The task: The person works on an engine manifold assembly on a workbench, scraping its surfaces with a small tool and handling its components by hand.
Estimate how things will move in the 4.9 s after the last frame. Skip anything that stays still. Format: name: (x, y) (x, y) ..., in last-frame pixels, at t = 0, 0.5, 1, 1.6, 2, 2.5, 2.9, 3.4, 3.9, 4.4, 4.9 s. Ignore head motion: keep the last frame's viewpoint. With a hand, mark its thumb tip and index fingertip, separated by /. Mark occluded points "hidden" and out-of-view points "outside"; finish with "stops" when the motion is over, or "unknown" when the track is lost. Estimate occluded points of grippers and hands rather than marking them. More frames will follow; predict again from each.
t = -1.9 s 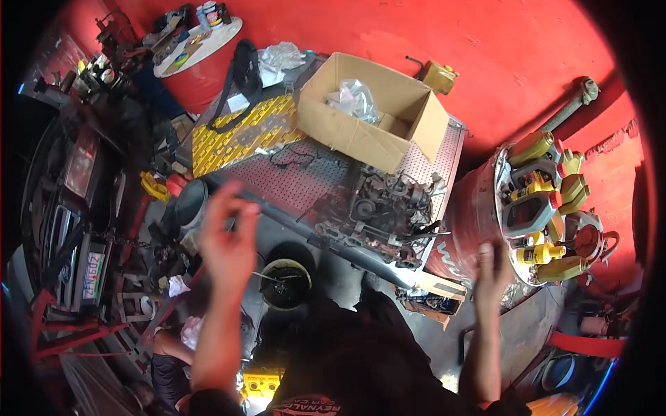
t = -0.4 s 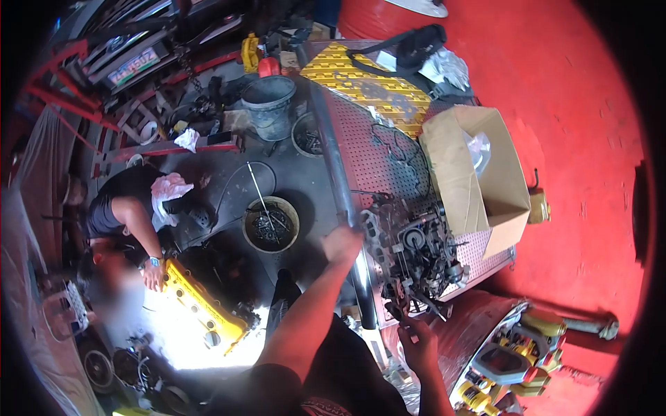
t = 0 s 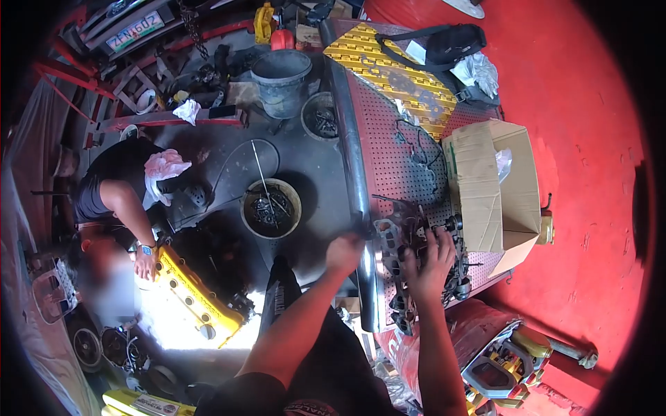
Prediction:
left hand: (364, 242)/(361, 239) (380, 229)/(380, 225) (382, 234)/(381, 229) (356, 256)/(351, 250) (379, 242)/(378, 235) (379, 242)/(380, 235) (377, 237)/(379, 231) (343, 254)/(341, 252) (387, 235)/(384, 233) (365, 239)/(356, 240) (389, 302)/(387, 296)
right hand: (412, 251)/(430, 231) (406, 231)/(417, 222) (406, 234)/(416, 228) (405, 237)/(416, 232) (405, 237)/(416, 233) (405, 237)/(416, 232) (406, 238)/(416, 233) (409, 240)/(418, 237) (409, 240)/(420, 233) (410, 240)/(420, 235) (444, 283)/(460, 268)

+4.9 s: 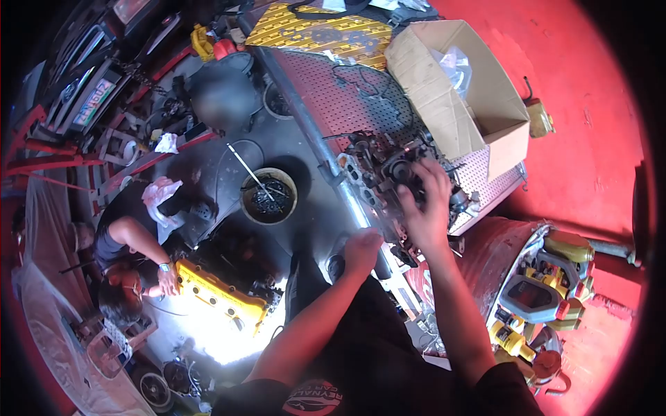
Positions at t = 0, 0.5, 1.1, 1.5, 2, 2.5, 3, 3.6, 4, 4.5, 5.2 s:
left hand: (380, 237)/(376, 232) (393, 229)/(391, 227) (390, 249)/(389, 246) (353, 261)/(352, 253) (393, 245)/(394, 238) (326, 259)/(325, 255) (286, 273)/(284, 261) (287, 393)/(281, 390) (332, 409)/(338, 409) (308, 410)/(309, 408) outside
right hand: (405, 189)/(416, 167) (407, 309)/(413, 299) (388, 342)/(390, 339) (388, 280)/(394, 277) (402, 250)/(404, 239) (404, 242)/(398, 231) (402, 227)/(404, 221) (350, 293)/(345, 282) (316, 281)/(315, 280) (261, 362)/(261, 354) (173, 363)/(174, 359)

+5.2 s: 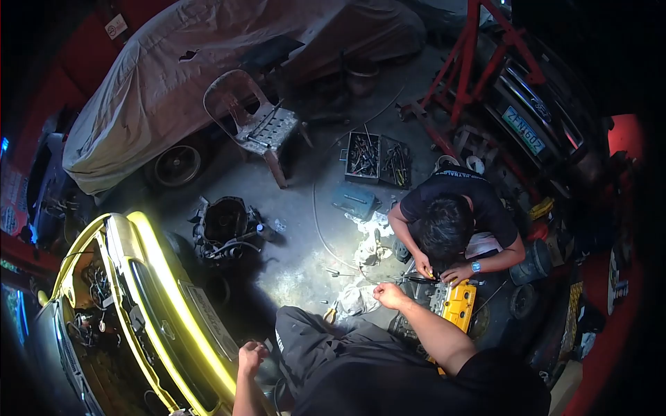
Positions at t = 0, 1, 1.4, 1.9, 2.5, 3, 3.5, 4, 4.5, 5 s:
left hand: (261, 347)/(262, 346) (298, 186)/(296, 186) (321, 158)/(322, 156) (320, 146)/(317, 142) (321, 154)/(317, 148) stops
right hand: (373, 295)/(376, 293) (362, 212)/(364, 216) (357, 202)/(357, 204) (367, 191)/(367, 193) (350, 164)/(351, 166) (337, 182)/(341, 190) (343, 176)/(351, 184) stops

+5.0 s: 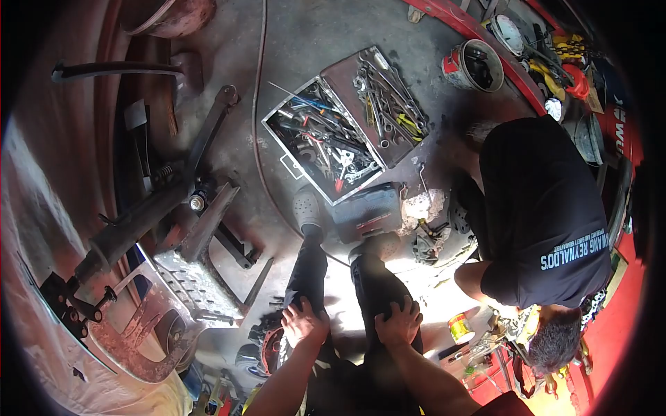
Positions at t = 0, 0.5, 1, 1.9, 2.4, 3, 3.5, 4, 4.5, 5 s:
flat metal scraper blade: hidden hidden hidden hidden outside outside outside (543, 386) (564, 360) (577, 343)
left hand: (320, 313)/(299, 298) (316, 318)/(293, 301) (309, 312)/(286, 291) outside/(405, 415) outside outside outside (541, 383)/(541, 382) (562, 361)/(562, 359) (575, 349)/(576, 342)
right hand: (382, 316)/(395, 304) (396, 168)/(396, 158) (390, 133)/(388, 123) outside outside outside outside (544, 392)/(544, 389) (562, 366)/(561, 362) (574, 358)/(577, 351)

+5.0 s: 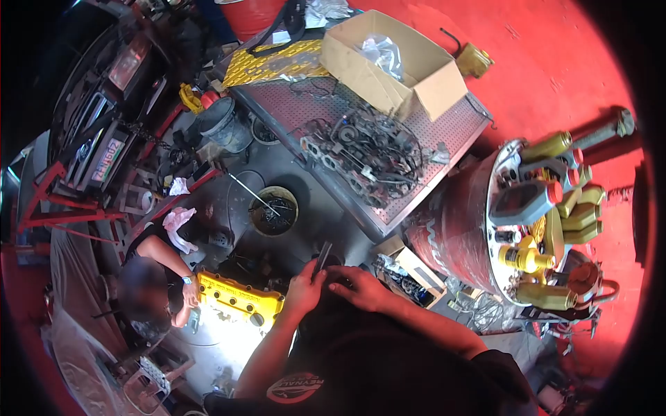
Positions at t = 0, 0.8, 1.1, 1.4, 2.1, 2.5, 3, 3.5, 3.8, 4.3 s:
metal engine intake manifold assembly: (362, 154) (356, 158) (354, 158) (353, 157) (354, 157) (354, 157) (351, 149) stops
flat metal scraper blade: (323, 258) (328, 209) (337, 197) (331, 182) (329, 188) (327, 184) (313, 181) (312, 166) (319, 173) (323, 169)
left hand: (323, 272)/(316, 261) (332, 215)/(325, 203) (343, 209)/(334, 197) (339, 189)/(327, 177) (334, 199)/(327, 185) (330, 195)/(324, 182) (313, 185)/(316, 184) (311, 170)/(313, 171) (318, 177)/(320, 174) (323, 169)/(323, 171)
right hand: (332, 289)/(330, 269) (337, 114)/(348, 107) (334, 118)/(347, 109) (336, 116)/(348, 108) (347, 111)/(348, 112) (347, 113)/(349, 112) (359, 100)/(356, 98) stops

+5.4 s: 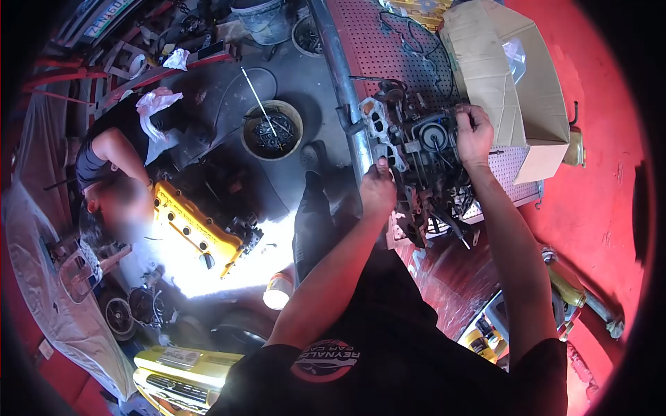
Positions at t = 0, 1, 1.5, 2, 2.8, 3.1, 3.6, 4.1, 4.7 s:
metal engine intake manifold assembly: (418, 158) (422, 159) (423, 154) (443, 144) (450, 139) (448, 139) (436, 145) (433, 147) (431, 151)
flat metal scraper blade: (382, 166) (365, 165) (356, 174) (341, 200) (278, 180) (279, 208) (328, 226) (355, 204) (342, 208)
left hand: (380, 160)/(388, 178) (362, 163)/(366, 174) (361, 180)/(355, 177) (374, 195)/(382, 167) (279, 182)/(281, 179) (285, 203)/(289, 209) (323, 231)/(322, 210) (403, 201)/(417, 179) (392, 213)/(413, 199)
right hand: (461, 111)/(460, 110) (462, 111)/(460, 108) (458, 104)/(455, 105) (463, 92)/(459, 94) (465, 90)/(462, 89) (461, 87)/(457, 88) (454, 89)/(456, 90) stops

